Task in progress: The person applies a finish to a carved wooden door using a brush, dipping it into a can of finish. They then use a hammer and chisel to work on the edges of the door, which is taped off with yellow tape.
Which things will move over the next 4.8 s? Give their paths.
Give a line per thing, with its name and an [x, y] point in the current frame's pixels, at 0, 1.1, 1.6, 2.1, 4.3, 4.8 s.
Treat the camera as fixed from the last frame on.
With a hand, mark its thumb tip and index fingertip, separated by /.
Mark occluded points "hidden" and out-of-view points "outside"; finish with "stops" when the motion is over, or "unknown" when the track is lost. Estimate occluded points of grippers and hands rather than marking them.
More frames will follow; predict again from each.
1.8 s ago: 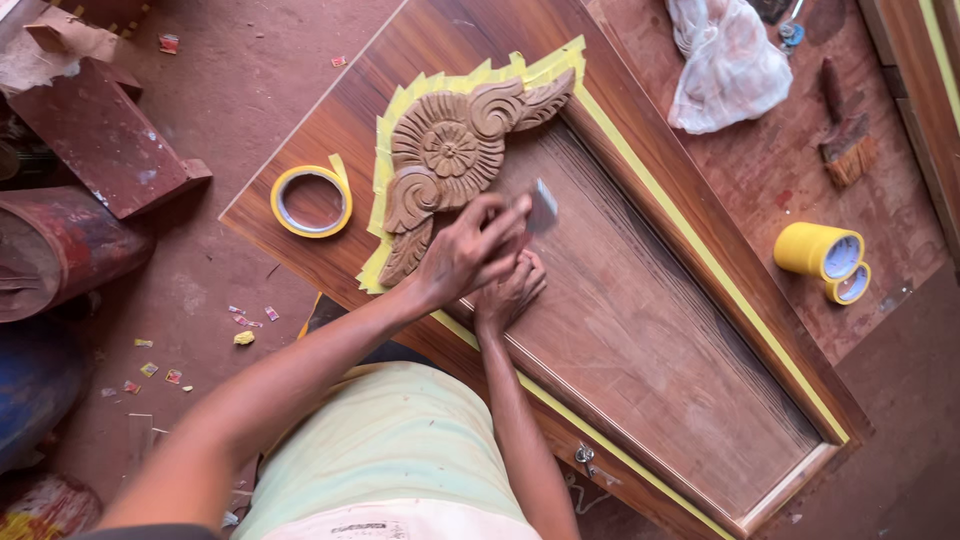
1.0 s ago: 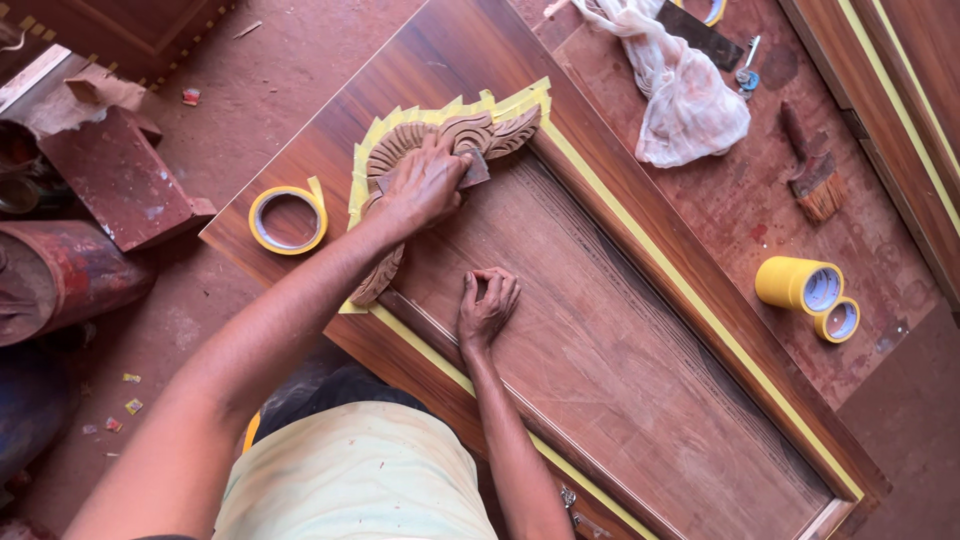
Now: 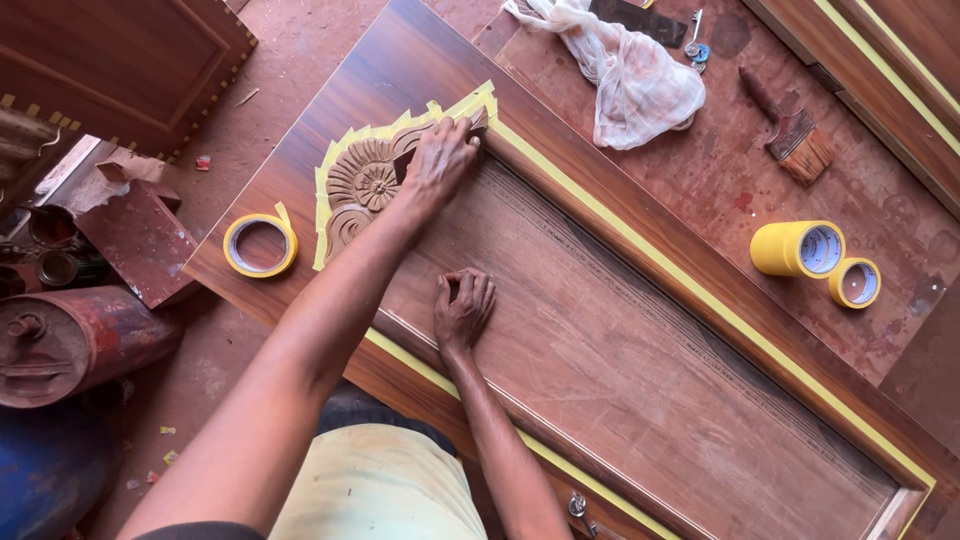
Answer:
left hand: [464, 143]/[483, 129] [328, 301]/[333, 289] outside outside [201, 415]/[190, 451] [203, 409]/[194, 445]

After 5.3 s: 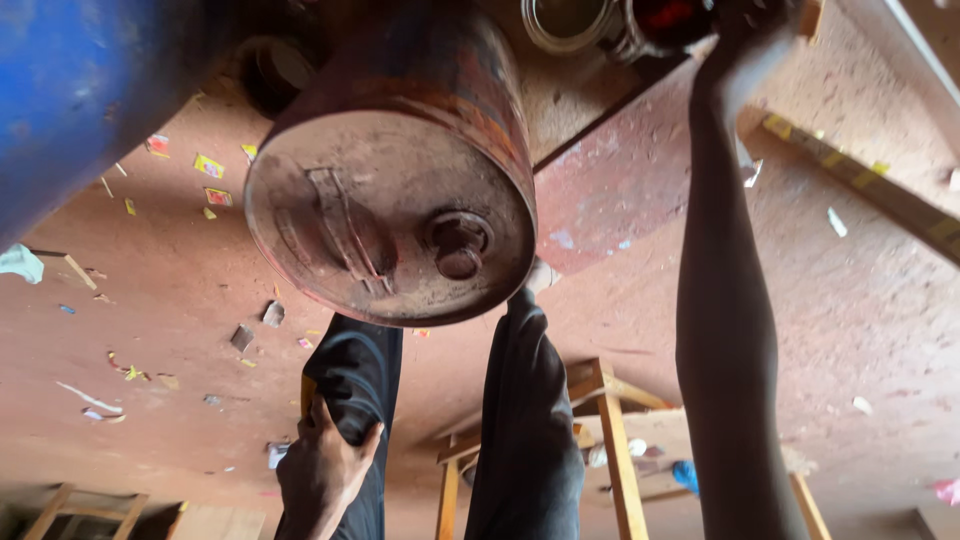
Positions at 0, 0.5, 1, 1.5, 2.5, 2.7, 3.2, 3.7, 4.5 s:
paintbrush with pale bristles: hidden [632, 47] [621, 7] [609, 63] [630, 67] [633, 93] outside outside outside
left hand: [378, 426]/[314, 395] [382, 425]/[320, 395] [387, 422]/[327, 394] [381, 421]/[322, 392] [379, 414]/[321, 387] [367, 401]/[308, 379] [370, 482]/[346, 411] outside/[511, 536] outside
right hand: outside [650, 59]/[658, 47] [599, 21]/[594, 10] [627, 96]/[632, 80] [693, 74]/[709, 80] [720, 146]/[734, 137] outside outside outside

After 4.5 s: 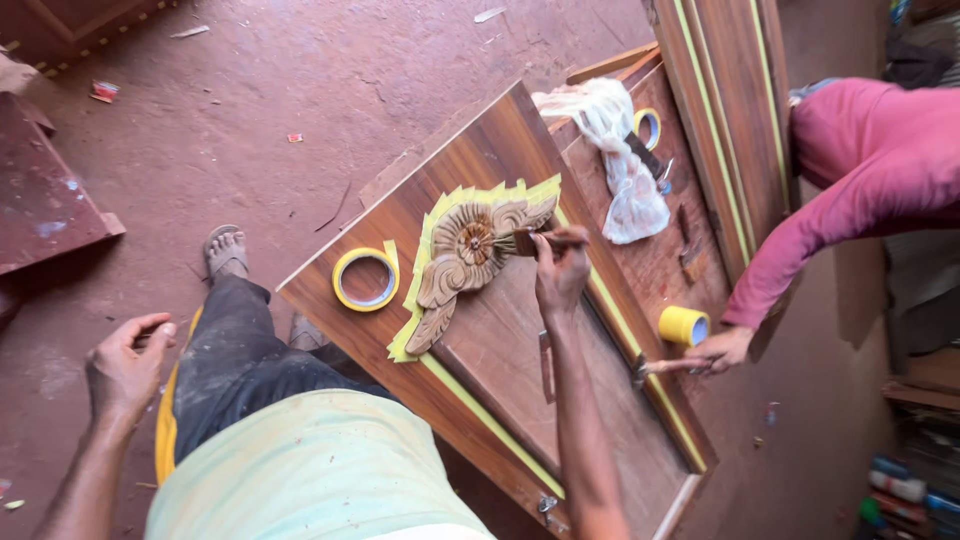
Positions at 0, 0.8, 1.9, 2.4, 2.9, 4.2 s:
paintbrush with pale bristles: [525, 241] [523, 243] [559, 240] [562, 235] [567, 225] [573, 188]
left hand: [168, 323]/[165, 317] [122, 231]/[115, 230] [129, 246]/[117, 257] [156, 272]/[147, 276] [177, 277]/[169, 282] [147, 283]/[142, 291]
right hand: [534, 233]/[549, 232] [551, 235]/[565, 238] [581, 240]/[596, 241] [579, 236]/[582, 244] [588, 217]/[591, 226] [583, 167]/[588, 150]

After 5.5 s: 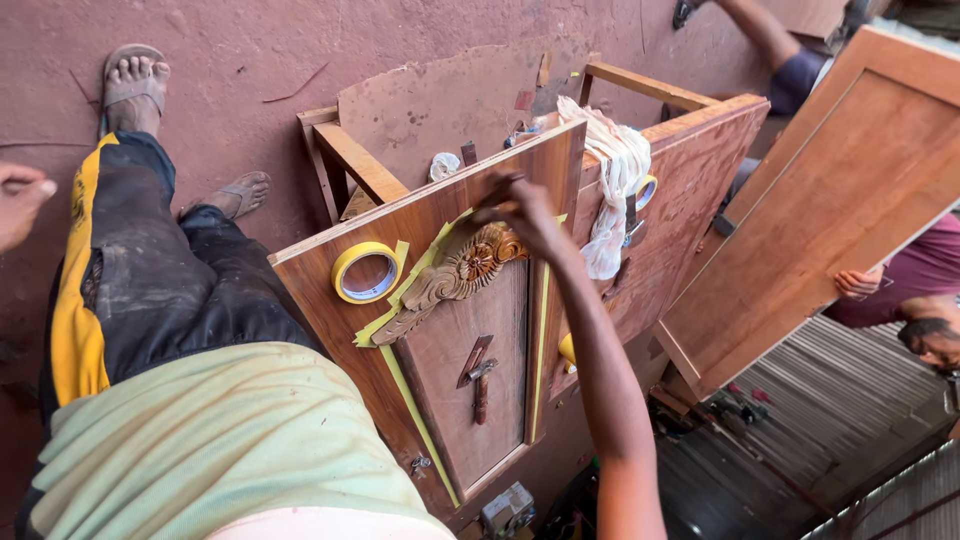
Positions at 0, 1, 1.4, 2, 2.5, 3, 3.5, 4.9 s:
paintbrush with pale bristles: [483, 212] [514, 245] [530, 260] [484, 257] [475, 276] [471, 283] [460, 299] [522, 243]
left hand: [85, 137]/[69, 137] [114, 95]/[94, 93] [115, 103]/[92, 98] [99, 123]/[79, 111] [95, 136]/[71, 129] [99, 125]/[79, 116] [111, 117]/[90, 109] [64, 230]/[45, 216]
right hand: [507, 184]/[495, 181] [535, 250]/[548, 253] [537, 256]/[551, 260] [498, 264]/[509, 258] [489, 293]/[490, 282] [468, 301]/[477, 294] [481, 288]/[487, 288] [544, 258]/[560, 261]

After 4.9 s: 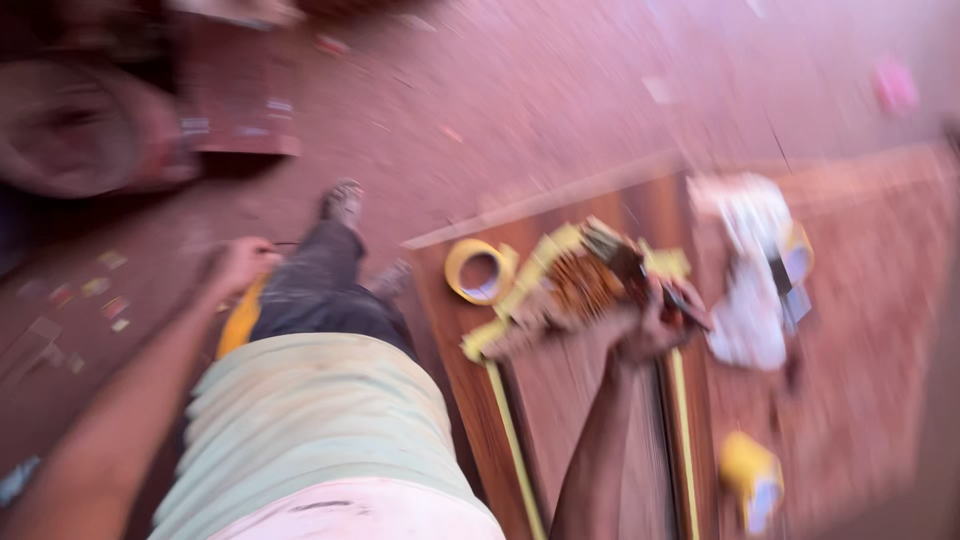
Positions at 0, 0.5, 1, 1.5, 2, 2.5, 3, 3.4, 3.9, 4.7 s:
paintbrush with pale bristles: [630, 267] [350, 116] [142, 28] [177, 45] [217, 26] [227, 13] [232, 65] [544, 266] [592, 344] [577, 339]
left hand: [290, 251]/[283, 245] [210, 237]/[206, 252] [211, 246]/[172, 242] [225, 257]/[194, 257] [218, 253]/[185, 252] [221, 261]/[190, 259] [198, 251]/[169, 239] [204, 288]/[191, 286] [289, 292]/[281, 282] [293, 248]/[283, 240]
right hand: [657, 282]/[676, 284] [391, 114]/[390, 101] [145, 31]/[140, 24] [190, 35]/[187, 29] [236, 3]/[237, 7] outside/[251, 1] [249, 46]/[232, 42] [558, 302]/[571, 282] [609, 352]/[616, 354] [594, 356]/[592, 362]

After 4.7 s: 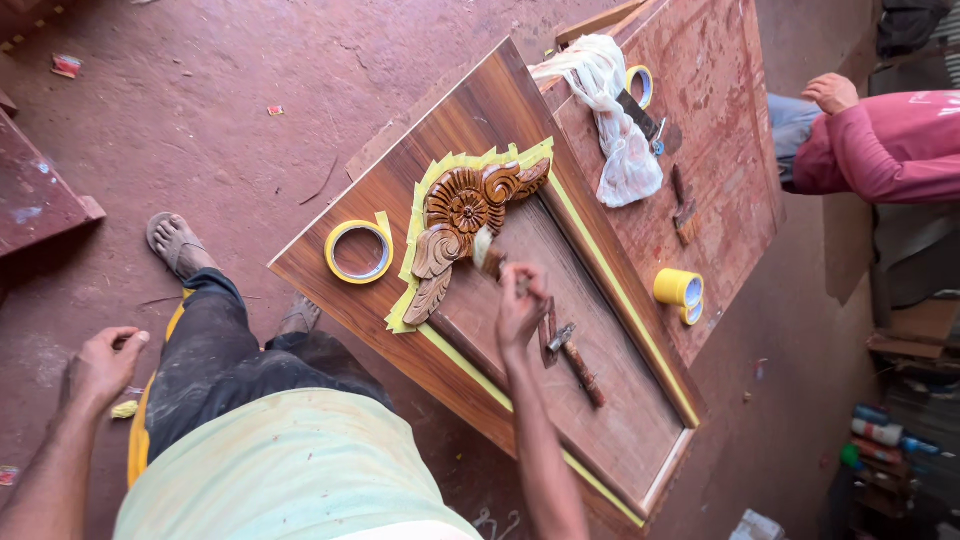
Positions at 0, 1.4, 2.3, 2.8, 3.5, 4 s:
paintbrush with pale bristles: [492, 260] [447, 244] [435, 174] [427, 240] [473, 198] [483, 227]
left hand: [157, 319]/[142, 316] [191, 349]/[178, 345] [184, 355]/[177, 360] [193, 335]/[186, 339] [201, 341]/[193, 344] [203, 333]/[186, 327]
right hand: [513, 267]/[514, 273] [486, 243]/[466, 237] [434, 184]/[424, 187] [432, 224]/[422, 227] [481, 181]/[487, 171] [497, 238]/[498, 233]

